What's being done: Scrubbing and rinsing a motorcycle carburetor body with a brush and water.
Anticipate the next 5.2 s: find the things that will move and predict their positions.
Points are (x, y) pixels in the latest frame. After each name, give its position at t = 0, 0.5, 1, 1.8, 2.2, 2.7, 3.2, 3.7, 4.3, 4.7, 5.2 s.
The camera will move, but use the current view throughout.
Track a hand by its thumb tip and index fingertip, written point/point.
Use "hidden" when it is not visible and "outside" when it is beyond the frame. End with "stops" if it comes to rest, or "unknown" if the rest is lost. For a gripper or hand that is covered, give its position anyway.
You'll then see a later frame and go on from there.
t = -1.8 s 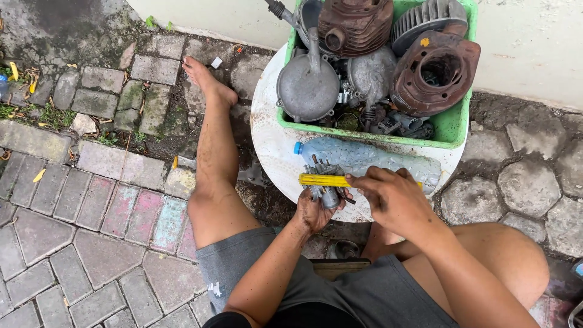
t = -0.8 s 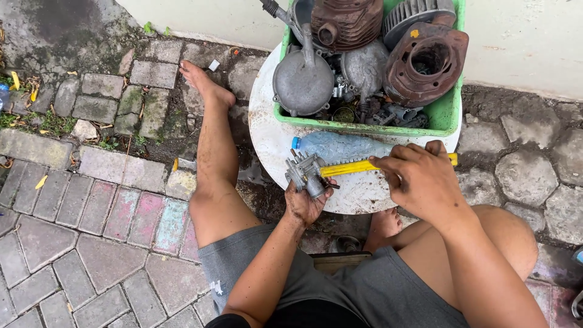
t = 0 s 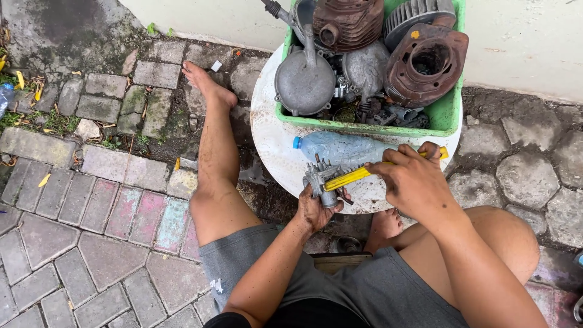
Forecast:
gray metal carburetor body: (322, 180) (319, 183) (321, 185) (311, 179) (311, 180) (294, 175) (305, 185) (296, 183) (290, 171) (300, 169) (300, 181)
yellow wire brush: (373, 169) (374, 168) (389, 167) (382, 167) (388, 168) (338, 177) (348, 198) stops
plastic bottle with blue cap: (361, 150) (361, 150) (361, 150) (361, 150) (361, 150) (361, 150) (358, 158) (368, 160) (379, 186) (386, 190) (424, 187)
left hand: (319, 178)/(336, 179) (315, 179)/(335, 180) (314, 181)/(337, 186) (302, 176)/(327, 179) (301, 178)/(325, 180) (285, 177)/(305, 174) (295, 184)/(314, 180) (287, 182)/(308, 180) (285, 174)/(294, 169) (298, 174)/(303, 170) (297, 190)/(292, 161)
right hand: (394, 179)/(374, 173) (397, 180)/(376, 171) (404, 181)/(385, 173) (396, 179)/(379, 172) (393, 174)/(383, 167) (360, 200)/(347, 181) (364, 178)/(359, 145) (370, 178)/(373, 147) (389, 200)/(382, 163) (410, 199)/(389, 165) (460, 197)/(426, 160)

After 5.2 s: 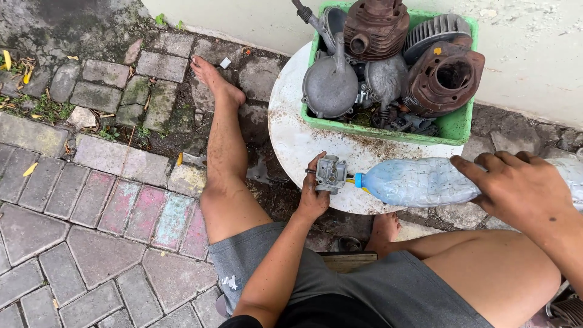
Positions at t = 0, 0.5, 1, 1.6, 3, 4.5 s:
yellow wire brush: (364, 190) (364, 190) (364, 190) (364, 190) (364, 190) (386, 175)
plastic bottle with blue cap: (455, 182) (446, 167) (433, 166) (434, 173) (414, 169) (401, 153)
left hand: (328, 182)/(323, 155) (329, 181)/(323, 155) (326, 175)/(321, 152) (328, 174)/(326, 153) (324, 170)/(317, 148) (332, 166)/(329, 147)
right hand: (485, 193)/(456, 159) (481, 180)/(449, 143) (462, 179)/(440, 146) (459, 189)/(439, 155) (424, 188)/(418, 151) (403, 190)/(398, 184)

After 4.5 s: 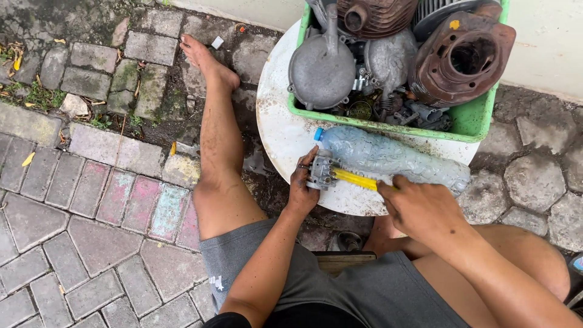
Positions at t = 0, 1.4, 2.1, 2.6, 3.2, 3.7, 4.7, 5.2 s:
yellow wire brush: (375, 185) (387, 192) (388, 176) (388, 177) (387, 188) (389, 187) (346, 172) (344, 174)
left hand: (318, 168)/(313, 148) (323, 169)/(320, 153) (319, 170)/(314, 153) (321, 171)/(317, 155) (321, 171)/(319, 156) (322, 173)/(319, 157) (319, 173)/(309, 160) (317, 174)/(309, 164)
right hand: (394, 203)/(389, 195) (408, 203)/(401, 202) (406, 189)/(398, 182) (403, 189)/(399, 188) (397, 194)/(398, 197) (397, 197)/(392, 193) (347, 190)/(346, 187) (349, 198)/(346, 189)

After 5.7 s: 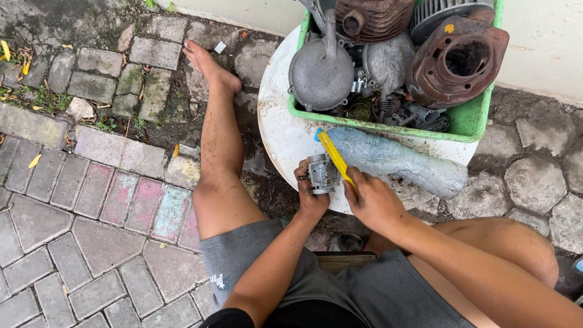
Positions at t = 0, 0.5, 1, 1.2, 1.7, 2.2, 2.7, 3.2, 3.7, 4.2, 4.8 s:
yellow wire brush: (344, 171) (346, 172) (346, 175) (346, 175) (342, 171) (342, 176) (342, 174) (363, 171) (383, 186) (382, 197) (384, 197)
left hand: (318, 173)/(311, 168) (321, 170)/(314, 164) (320, 169)/(308, 151) (331, 165)/(322, 153) (328, 160)/(316, 149) (325, 166)/(313, 151) (323, 165)/(307, 149) (319, 169)/(314, 150) (329, 173)/(320, 151) (331, 173)/(324, 153) (331, 171)/(325, 153)
right hand: (344, 195)/(343, 185) (344, 193)/(343, 184) (348, 193)/(345, 185) (349, 194)/(347, 183) (345, 193)/(343, 184) (351, 203)/(346, 186) (350, 202)/(346, 186) (371, 184)/(364, 172) (391, 204)/(388, 201) (391, 207)/(388, 206) (392, 206)/(386, 201)

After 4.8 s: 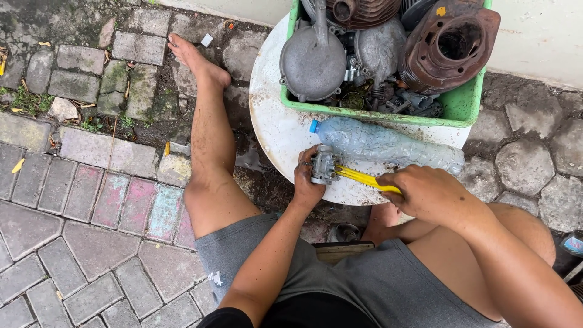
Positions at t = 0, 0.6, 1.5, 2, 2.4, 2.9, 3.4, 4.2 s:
yellow wire brush: (379, 185) (378, 181) (375, 190) (375, 179) (374, 181) (374, 181) (382, 208) (339, 169)
left hand: (325, 162)/(318, 144) (322, 160)/(319, 146) (325, 162)/(319, 147) (324, 161)/(320, 148) (323, 162)/(320, 148) (323, 161)/(320, 149) (315, 170)/(312, 154) (316, 164)/(316, 151)
right hand: (388, 193)/(381, 189) (385, 193)/(379, 191) (387, 193)/(381, 191) (386, 190)/(383, 187) (385, 193)/(381, 190) (390, 202)/(378, 186) (422, 258)/(383, 207) (334, 188)/(335, 173)

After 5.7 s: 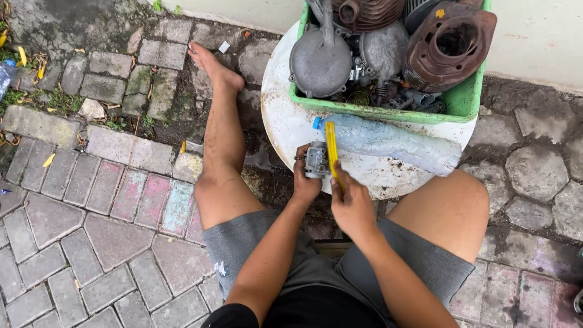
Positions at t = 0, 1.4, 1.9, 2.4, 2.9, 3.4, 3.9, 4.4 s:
gray metal carburetor body: (317, 160) (307, 157) (307, 162) (311, 163) (307, 157) (307, 153) (306, 155) (295, 156)
yellow wire brush: (334, 164) (327, 162) (316, 179) (320, 165) (313, 181) (319, 169) (333, 165) (336, 200)
left hand: (316, 161)/(317, 151) (306, 162)/(313, 154) (312, 169)/(329, 169) (305, 172)/(316, 165) (309, 161)/(320, 157) (318, 170)/(321, 162) (309, 158)/(300, 143) (289, 153)/(286, 133)
right hand: (338, 185)/(336, 169) (330, 178)/(332, 156) (318, 196)/(317, 180) (320, 186)/(323, 173) (313, 195)/(315, 186) (317, 187)/(318, 180) (338, 183)/(339, 165) (358, 216)/(340, 197)

